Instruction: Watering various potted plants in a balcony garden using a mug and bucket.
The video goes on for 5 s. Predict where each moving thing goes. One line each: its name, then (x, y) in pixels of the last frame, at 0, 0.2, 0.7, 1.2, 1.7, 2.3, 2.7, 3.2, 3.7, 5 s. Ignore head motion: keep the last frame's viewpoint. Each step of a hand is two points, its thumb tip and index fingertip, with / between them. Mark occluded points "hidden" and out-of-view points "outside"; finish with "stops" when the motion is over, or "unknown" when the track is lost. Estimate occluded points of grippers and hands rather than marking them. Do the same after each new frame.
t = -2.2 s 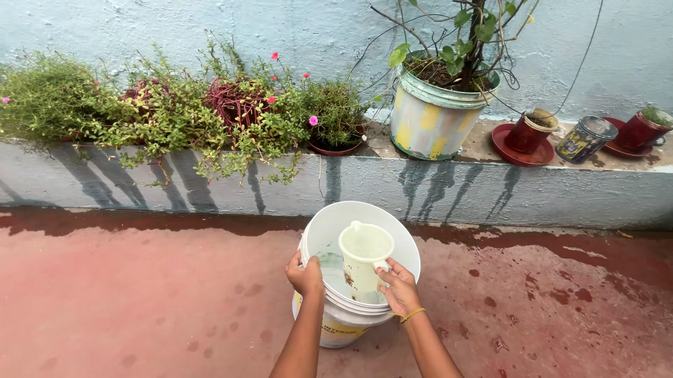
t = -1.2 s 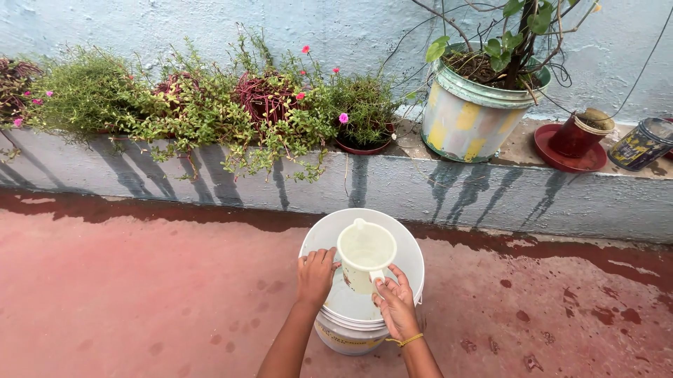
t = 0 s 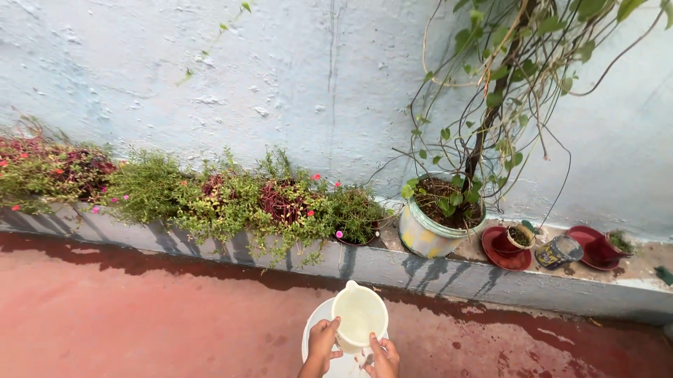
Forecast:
cream plastic mug: (359, 317) (361, 309) (372, 310) (373, 317) (317, 314) (142, 308) (44, 288) outside outside outside
left hand: (338, 318)/(335, 332) (343, 317)/(337, 333) (354, 322)/(347, 336) (352, 333)/(346, 347) (294, 330)/(292, 344) (109, 328)/(109, 342) (11, 313)/(12, 324) outside outside outside
right hand: (373, 335)/(374, 339) (372, 329)/(373, 337) (389, 323)/(384, 335) (399, 317)/(403, 330) (347, 307)/(353, 321) (181, 289)/(185, 299) (86, 265)/(90, 273) outside outside outside

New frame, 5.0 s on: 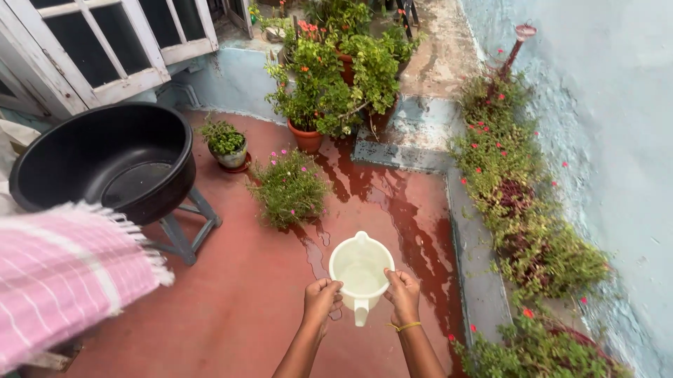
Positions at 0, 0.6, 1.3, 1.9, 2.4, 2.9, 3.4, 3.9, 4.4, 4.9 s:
cream plastic mug: (361, 271) (306, 205) (285, 153) (268, 132) (259, 117) (271, 81) (276, 39) (278, 17) (286, 20) (293, 24)
left hand: (340, 282)/(338, 290) (289, 216)/(286, 221) (270, 158)/(269, 165) (253, 135)/(253, 139) (241, 113)/(240, 116) (262, 80)/(258, 84) (262, 20)/(263, 21) outside outside outside
right hand: (388, 271)/(386, 280) (330, 202)/(330, 207) (303, 151)/(303, 156) (278, 127)/(284, 123) (274, 115)/(274, 107) (289, 85)/(290, 78) (299, 41)/(301, 43) (304, 22)/(303, 23) (311, 28)/(307, 29) (322, 41)/(316, 39)

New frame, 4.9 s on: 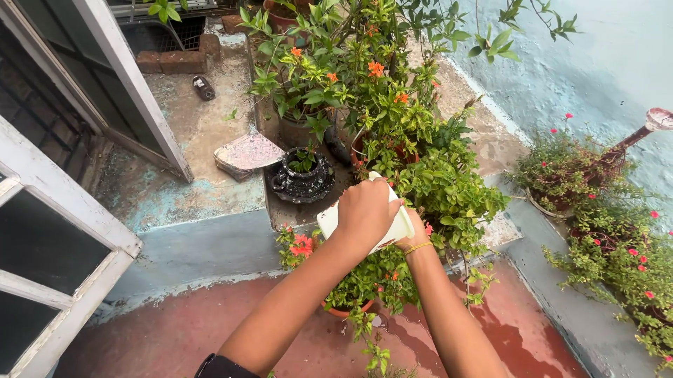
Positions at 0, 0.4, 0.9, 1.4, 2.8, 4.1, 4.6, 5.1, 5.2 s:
cream plastic mug: (368, 218) (370, 219) (364, 218) (391, 248) outside outside outside hidden hidden
left hand: (401, 203)/(380, 199) (403, 202)/(381, 199) (409, 210)/(386, 199) (394, 237)/(371, 230) outside outside outside unknown
right hand: (397, 202)/(382, 198) (397, 202)/(383, 197) (401, 200)/(387, 196) (426, 210)/(411, 202) outside outside outside unknown

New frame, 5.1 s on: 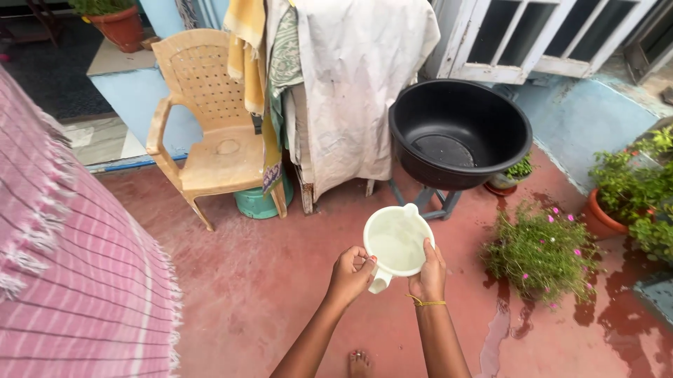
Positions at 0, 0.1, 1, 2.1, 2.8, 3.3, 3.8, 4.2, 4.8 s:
cream plastic mug: (397, 243) (385, 231) (273, 176) outside outside outside (23, 31) (39, 28) (36, 28)
left hand: (375, 258)/(371, 261) (363, 245)/(360, 247) (256, 187)/(263, 201) outside outside outside outside outside outside
right hand: (428, 241)/(420, 233) (415, 227)/(406, 221) (289, 161)/(285, 162) outside outside (36, 56)/(35, 48) (54, 25)/(55, 28) (72, 34)/(68, 37) (74, 34)/(68, 35)

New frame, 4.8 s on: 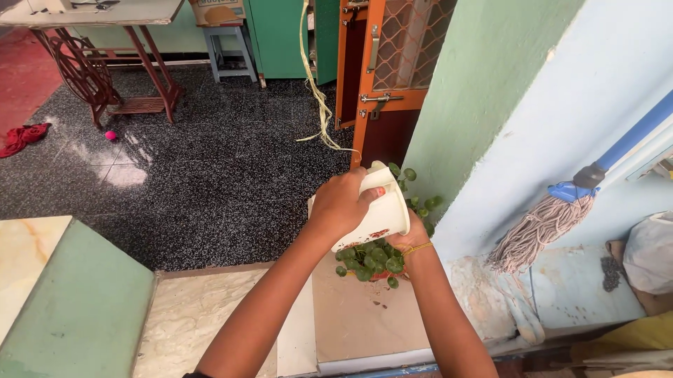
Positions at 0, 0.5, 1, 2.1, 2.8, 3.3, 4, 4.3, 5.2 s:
cream plastic mug: (365, 212) (355, 206) (315, 214) (75, 250) (19, 238) (7, 217) outside outside outside
left hand: (379, 191)/(366, 178) (343, 195)/(341, 198) (280, 205)/(281, 229) (14, 272)/(30, 286) outside outside outside outside outside
right hand: (397, 203)/(384, 197) (394, 188)/(390, 172) (344, 188)/(339, 171) (91, 205)/(71, 195) (31, 199)/(9, 196) (3, 191)/outside outside outside outside

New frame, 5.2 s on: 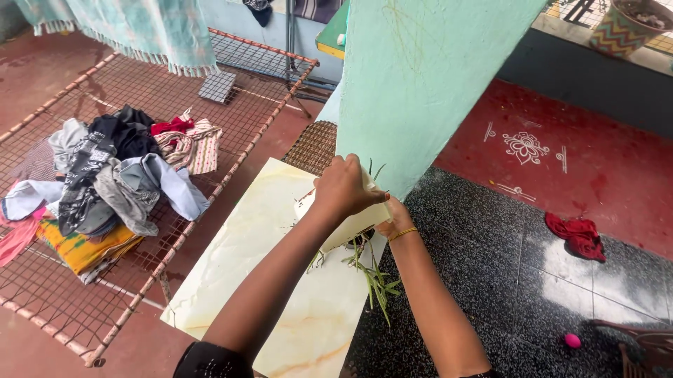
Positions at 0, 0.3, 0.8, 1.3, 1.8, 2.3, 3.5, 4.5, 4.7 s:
cream plastic mug: (347, 214) (349, 212) (351, 214) (349, 207) (348, 205) (343, 213) (371, 290) (543, 328) (531, 317)
left hand: (388, 200)/(353, 171) (392, 198)/(358, 169) (393, 198)/(358, 168) (392, 193)/(356, 165) (392, 191)/(356, 163) (350, 220)/(325, 187) (347, 300)/(347, 312) (515, 334)/(515, 347) (498, 321)/(499, 330)
right hand: (374, 190)/(362, 187) (377, 188)/(367, 186) (376, 190)/(366, 187) (376, 184)/(363, 182) (376, 181)/(363, 178) (374, 185)/(366, 172) (396, 277)/(395, 253) (576, 317)/(570, 291) (566, 310)/(562, 285)

